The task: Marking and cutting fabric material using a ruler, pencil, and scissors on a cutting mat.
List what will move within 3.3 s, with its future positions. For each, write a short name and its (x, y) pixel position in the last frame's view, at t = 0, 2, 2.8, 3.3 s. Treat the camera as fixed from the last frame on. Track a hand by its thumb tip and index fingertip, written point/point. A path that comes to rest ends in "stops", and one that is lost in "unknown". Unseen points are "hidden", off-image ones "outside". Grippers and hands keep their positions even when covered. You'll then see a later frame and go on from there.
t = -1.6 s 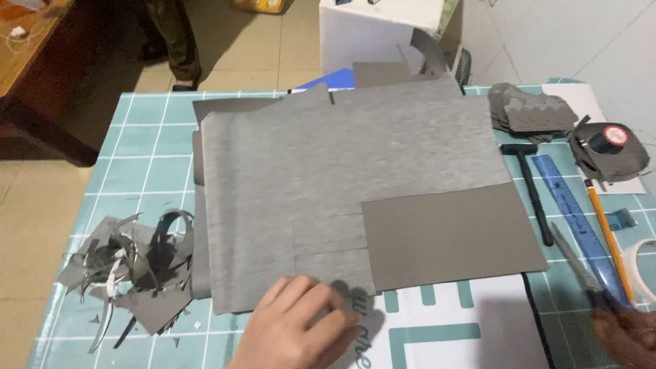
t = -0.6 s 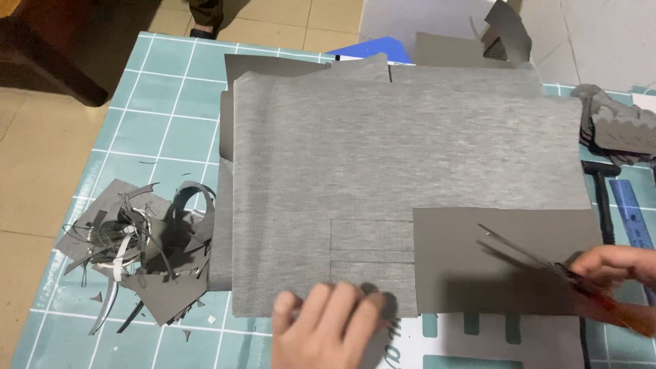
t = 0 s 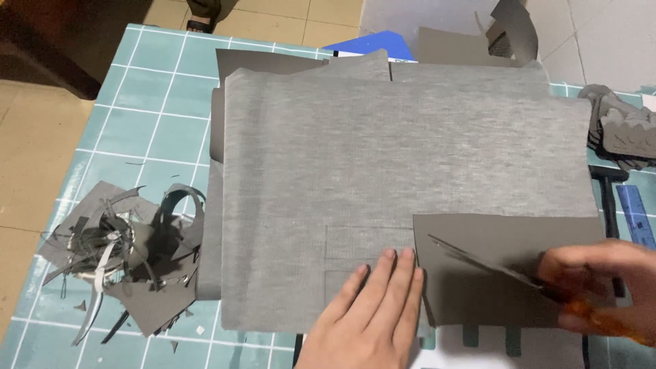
orange-handled scissors: (543, 288) (478, 235) (451, 234) (437, 226)
right hand: (556, 318)/(551, 289) (513, 245)/(504, 232) (473, 258)/(478, 228) (451, 239)/(476, 220)

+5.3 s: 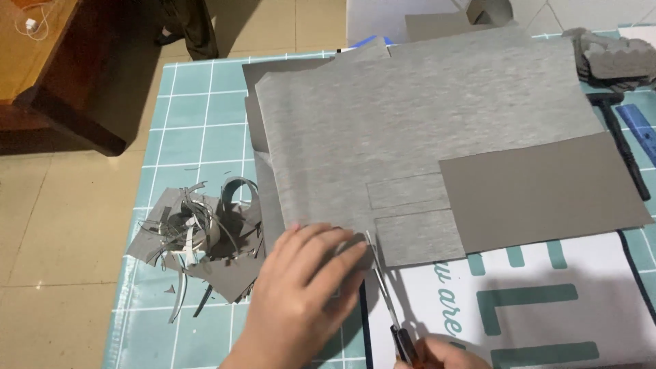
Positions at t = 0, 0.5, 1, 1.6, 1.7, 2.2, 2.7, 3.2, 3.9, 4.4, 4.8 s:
orange-handled scissors: hidden hidden (388, 304) (383, 290) (385, 290) (380, 273) (378, 248) (377, 250) (379, 241) (428, 219) (466, 202)
small grey fabric piece with pencil-marked rectangles: (414, 218) (414, 218) (414, 218) (414, 218) (414, 218) (414, 218) (414, 218) (414, 218) (414, 218) (414, 218) (398, 227)
left hand: (361, 270)/(362, 249) (367, 274)/(368, 268) (366, 270)/(369, 264) (357, 273)/(364, 266) (359, 273)/(366, 266) (359, 281)/(360, 272) (354, 277)/(362, 271) (354, 277)/(360, 273) (362, 278)/(366, 270) (363, 272)/(361, 272) (347, 233)/(344, 213)

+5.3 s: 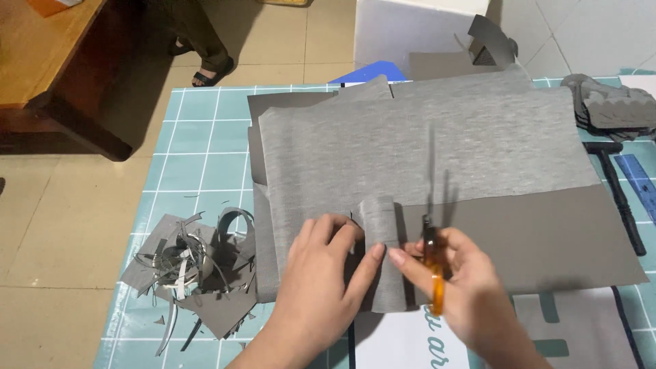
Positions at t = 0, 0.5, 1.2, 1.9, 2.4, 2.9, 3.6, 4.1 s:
orange-handled scissors: (430, 236) (494, 213) (513, 222) (467, 216) (454, 210) (451, 207) (453, 219) (532, 203)
small grey fabric piece with pencil-marked rectangles: (384, 251) (419, 234) (383, 225) (382, 212) (377, 212) (373, 211) (372, 211) (420, 254)
left hand: (378, 249)/(362, 244) (370, 242)/(369, 227) (381, 264)/(379, 233) (389, 273)/(388, 237) (389, 271)/(383, 227) (373, 283)/(386, 226) (385, 271)/(396, 230) (419, 295)/(432, 261)
right hand: (397, 260)/(415, 246) (457, 268)/(453, 244) (547, 252)/(539, 245) (491, 241)/(490, 236) (465, 215)/(471, 244) (462, 214)/(479, 231) (477, 239)/(475, 246) (548, 279)/(501, 239)

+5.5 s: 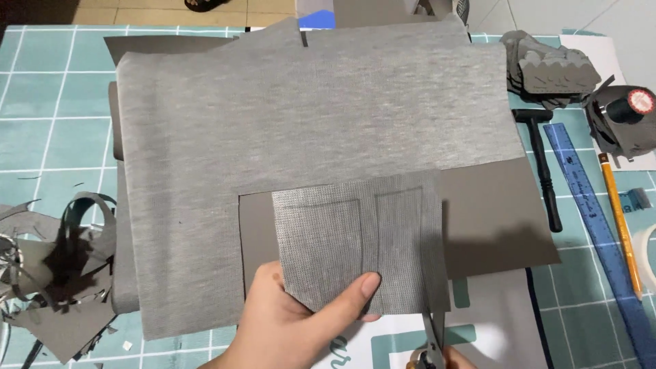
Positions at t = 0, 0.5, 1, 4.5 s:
orange-handled scissors: hidden hidden (434, 348) (417, 324)
left hand: (373, 282)/(339, 312) (370, 285)/(343, 316) (368, 285)/(357, 309) (366, 278)/(337, 300)

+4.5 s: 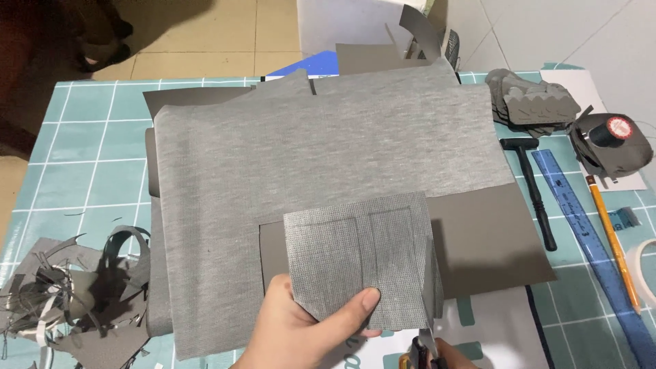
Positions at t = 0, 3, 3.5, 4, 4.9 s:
orange-handled scissors: (427, 346) (435, 333) (436, 336) (435, 336) (434, 322)
small grey fabric piece with pencil-marked rectangles: (361, 264) (367, 291) (368, 299) (366, 296) (348, 261)
left hand: (373, 296)/(347, 317) (385, 315)/(376, 325) (386, 321)/(362, 338) (385, 321)/(372, 330) (343, 266)/(331, 245)
right hand: (409, 364)/(399, 345) (419, 324)/(396, 333) (402, 367)/(403, 334) (414, 353)/(404, 357) (429, 365)/(419, 337)

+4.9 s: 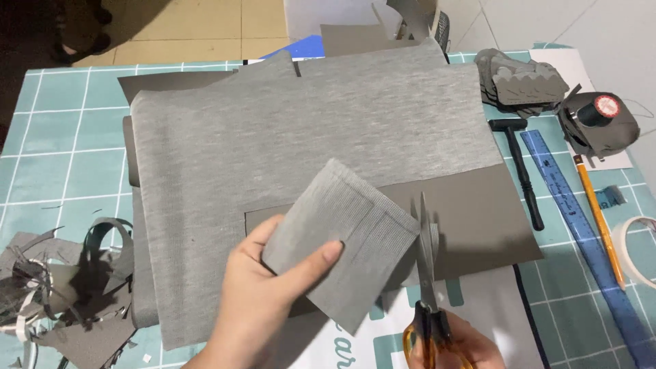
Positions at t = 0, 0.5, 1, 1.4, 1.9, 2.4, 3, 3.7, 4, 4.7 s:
orange-handled scissors: (428, 302) (423, 310) (418, 317) (414, 322) (425, 335) (424, 333) (423, 330) (419, 328) (418, 326) (421, 321)
small grey fabric piece with pencil-marked rectangles: (341, 244) (355, 262) (345, 244) (317, 221) (322, 236) (322, 238) (321, 240) (318, 239) (319, 235) (333, 243)
left hand: (336, 249)/(323, 229) (348, 274)/(358, 242) (338, 261)/(341, 252) (334, 246)/(317, 273) (340, 257)/(320, 281) (341, 260)/(323, 290) (339, 263)/(325, 294) (338, 262)/(325, 295) (340, 259)/(324, 286) (354, 273)/(333, 298)

